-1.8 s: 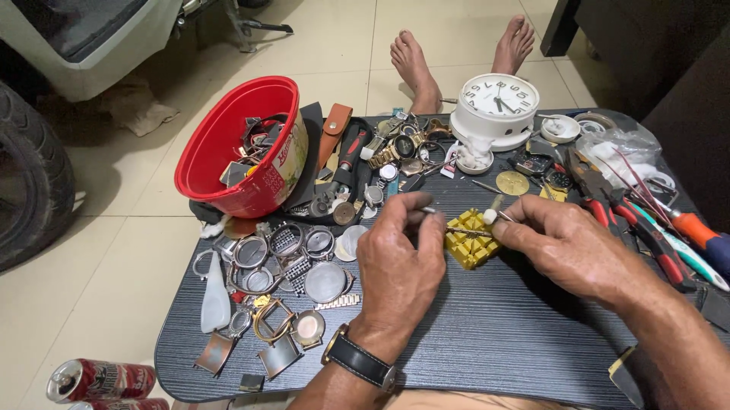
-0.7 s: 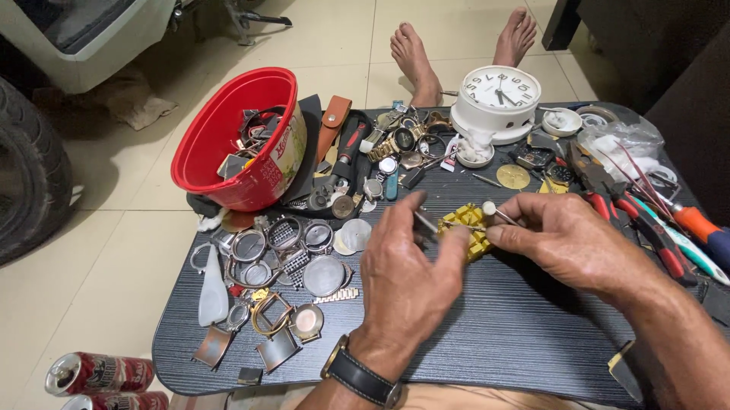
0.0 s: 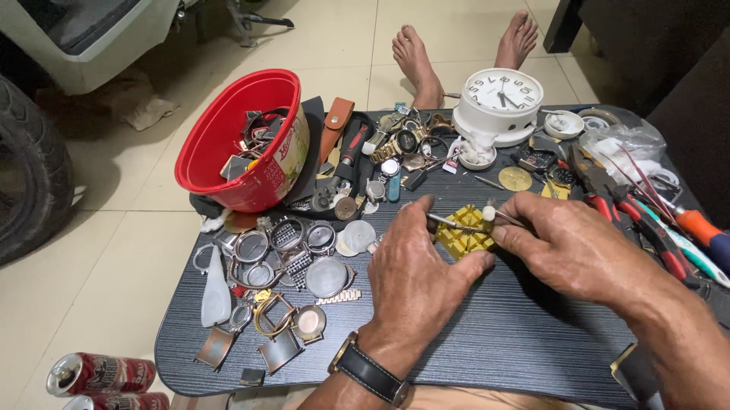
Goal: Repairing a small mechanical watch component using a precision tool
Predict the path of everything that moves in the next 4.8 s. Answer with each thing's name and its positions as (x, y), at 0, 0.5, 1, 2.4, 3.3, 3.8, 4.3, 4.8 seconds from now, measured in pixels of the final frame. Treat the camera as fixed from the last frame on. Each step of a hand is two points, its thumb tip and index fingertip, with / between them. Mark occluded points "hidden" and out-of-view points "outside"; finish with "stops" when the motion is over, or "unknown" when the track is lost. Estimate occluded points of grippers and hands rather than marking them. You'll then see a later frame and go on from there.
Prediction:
small watchmaker's hammer: (496, 214) (497, 214) (516, 195) (510, 198) (510, 196) (510, 196) (488, 173) (475, 184)
metal pin punch: (435, 218) (417, 209) (428, 205) (435, 202) (439, 202) (443, 203) (457, 202) (463, 206)
metal link watch band: (465, 229) (469, 229) (481, 229) stops
left hand: (487, 261)/(425, 203) (429, 214)/(422, 192) (422, 210)/(425, 189) (442, 214)/(444, 210) (446, 214)/(449, 211) (449, 214)/(450, 213) (458, 217)/(457, 207) (458, 223)/(459, 215)
right hand: (505, 231)/(507, 238) (505, 236)/(507, 240) (527, 209)/(510, 223) (517, 216)/(510, 228) (519, 215)/(510, 227) (519, 216)/(511, 228) (512, 195)/(505, 180) (502, 206)/(496, 197)

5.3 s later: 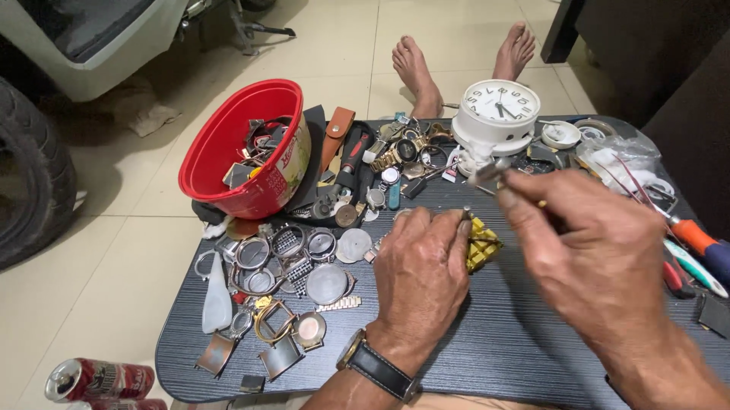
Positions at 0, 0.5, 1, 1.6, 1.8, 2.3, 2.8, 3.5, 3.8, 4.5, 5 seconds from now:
small watchmaker's hammer: (490, 173) (507, 169) (525, 195) (507, 185) (492, 191) (543, 169) (523, 175) (512, 189) stops
metal pin punch: (467, 212) (461, 210) (443, 211) (455, 213) (463, 213) (466, 215) (437, 201) (435, 207) (442, 209) stops
left hand: (461, 230)/(462, 221) (460, 227)/(460, 220) (451, 227)/(452, 233) (456, 230)/(454, 222) (460, 231)/(460, 219) (462, 232)/(463, 223) (441, 220)/(445, 215) (442, 220)/(444, 215) (449, 224)/(451, 218) (451, 225)/(453, 227) (452, 226)/(453, 225)
right hand: (515, 201)/(508, 182) (525, 208)/(524, 178) (537, 234)/(535, 212) (536, 232)/(531, 219) (526, 246)/(521, 230) (560, 221)/(550, 194) (540, 227)/(524, 225) (516, 244)/(520, 245) stops

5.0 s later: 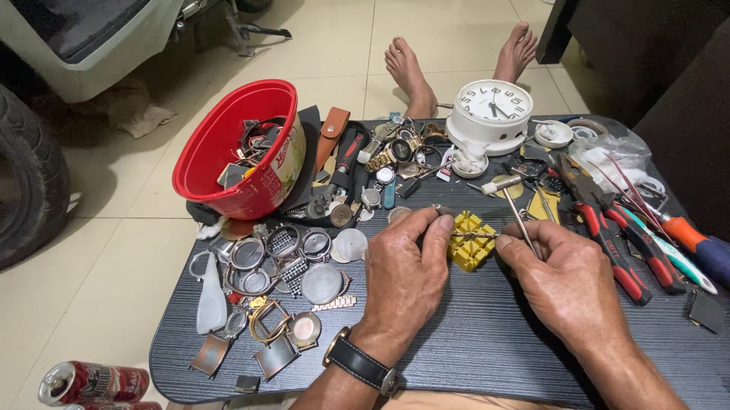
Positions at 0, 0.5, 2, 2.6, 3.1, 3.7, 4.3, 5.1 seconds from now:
small watchmaker's hammer: (504, 188) (484, 174) (481, 176) (493, 171) (495, 170) (488, 172) (493, 175) (494, 173)
metal pin punch: (438, 208) (431, 205) (430, 206) (422, 208) (429, 217) (431, 213) (435, 231) hidden
metal link watch band: (472, 235) (454, 232) (455, 233) (463, 233) (462, 232) (459, 234) (473, 233) (472, 224)
left hand: (445, 224)/(446, 223) (438, 220)/(438, 219) (437, 219)/(438, 219) (431, 219)/(431, 218) (436, 230)/(445, 204) (438, 227)/(435, 200) (450, 232)/(447, 224) (453, 229)/(454, 226)
right hand: (506, 246)/(508, 244) (465, 234)/(496, 228) (471, 237)/(487, 237) (489, 235)/(487, 228) (486, 237)/(488, 230) (478, 235)/(483, 235) (494, 243)/(490, 230) (501, 220)/(495, 230)

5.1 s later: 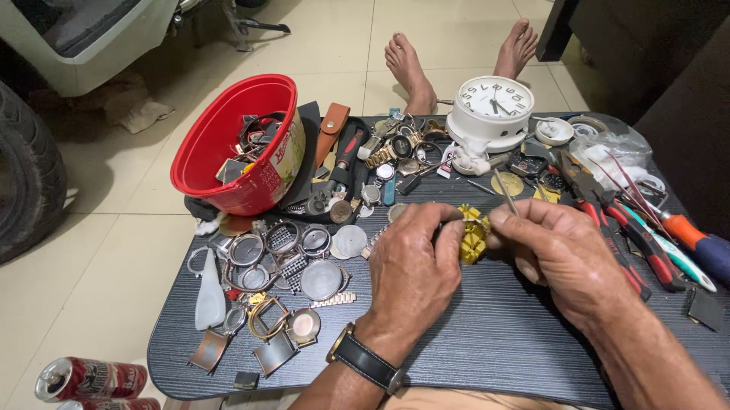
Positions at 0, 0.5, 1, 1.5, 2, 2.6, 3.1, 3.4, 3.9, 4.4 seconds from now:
small watchmaker's hammer: (495, 170) (512, 165) (498, 169) (506, 165) stops
left hand: (453, 225)/(454, 223) (463, 228)/(460, 224) (462, 235)/(457, 218) (451, 228)/(447, 227) (447, 229)/(444, 226) (452, 227)/(447, 224) (449, 228)/(444, 221) (448, 232)/(446, 223) (451, 229)/(455, 222) (429, 217)/(436, 197)
right hand: (501, 217)/(495, 227) (497, 231)/(497, 199) (494, 232)/(487, 215) (495, 225)/(495, 211) (496, 234)/(495, 217) (500, 235)/(496, 225) (499, 234)/(498, 225) (503, 237)/(499, 224) (504, 235)/(496, 226) (490, 226)/(492, 227)

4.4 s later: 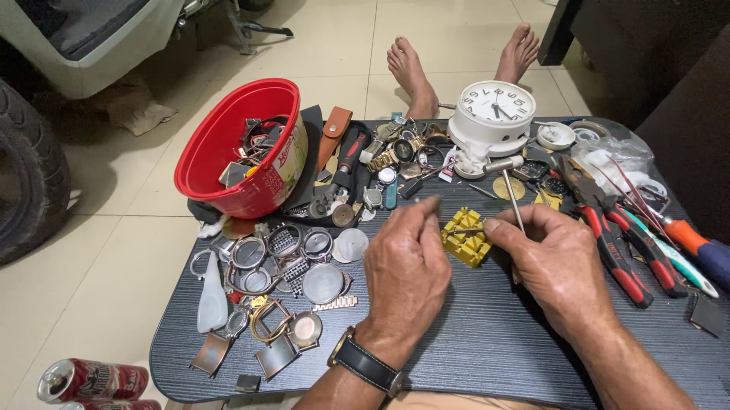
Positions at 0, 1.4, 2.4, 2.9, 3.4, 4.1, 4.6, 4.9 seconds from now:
small watchmaker's hammer: (504, 170) (506, 170) (505, 170) (501, 173) (506, 177) (493, 187) (512, 169) (477, 198)
metal pin punch: (430, 213) (425, 205) (437, 208) (463, 211) (465, 212) (469, 212) (462, 214) (461, 216)
metal link watch band: (464, 231) (464, 232) (469, 233) (485, 231) stops
left hand: (430, 222)/(437, 202) (437, 213)/(430, 208) (446, 218)/(437, 211) (463, 224)/(459, 215) (463, 226)/(461, 218) (464, 227)/(464, 218) (462, 229)/(462, 222) (459, 231)/(460, 222)
right hand: (491, 231)/(493, 232) (491, 227)/(491, 231) (493, 228)/(492, 233) (520, 214)/(508, 218) (540, 230)/(535, 234) (539, 237)/(541, 227) (546, 224)/(553, 216) (521, 241)/(525, 237)

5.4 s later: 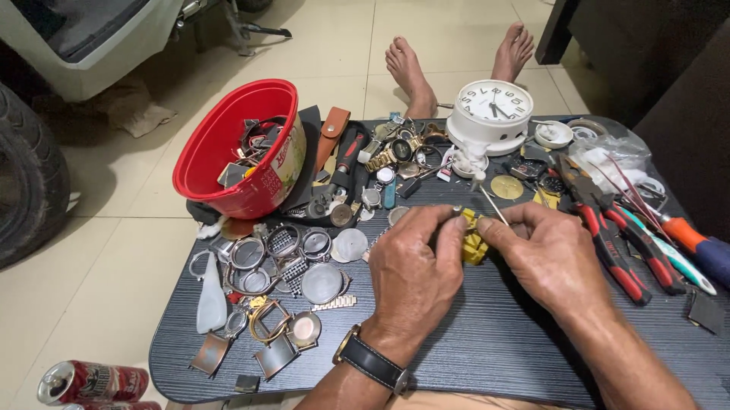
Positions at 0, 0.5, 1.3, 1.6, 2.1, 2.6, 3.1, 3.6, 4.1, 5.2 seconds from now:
small watchmaker's hammer: (480, 186) (472, 186) (471, 187) (471, 188) (477, 176) (481, 180) (496, 173) (470, 182) stops
metal pin punch: (457, 210) (427, 197) (430, 204) (434, 206) (459, 206) (460, 213) (464, 213) (451, 207) (438, 202) (445, 201)
metal link watch band: (471, 227) (457, 231) (459, 228) (460, 228) (477, 225) (477, 225) (477, 225) (465, 220) (461, 224) (463, 226)
left hand: (455, 224)/(455, 214) (432, 209)/(432, 200) (438, 215)/(434, 211) (442, 216)/(437, 214) (455, 223)/(455, 216) (456, 226)/(458, 220) (460, 226)/(461, 217) (452, 218)/(447, 214) (446, 214)/(441, 214) (450, 215)/(443, 207)
right hand: (487, 230)/(495, 239) (479, 230)/(490, 237) (479, 229)/(494, 237) (480, 229)/(493, 238) (508, 217)/(506, 211) (529, 228)/(527, 210) (503, 216)/(517, 216) (481, 222)/(489, 230) stops

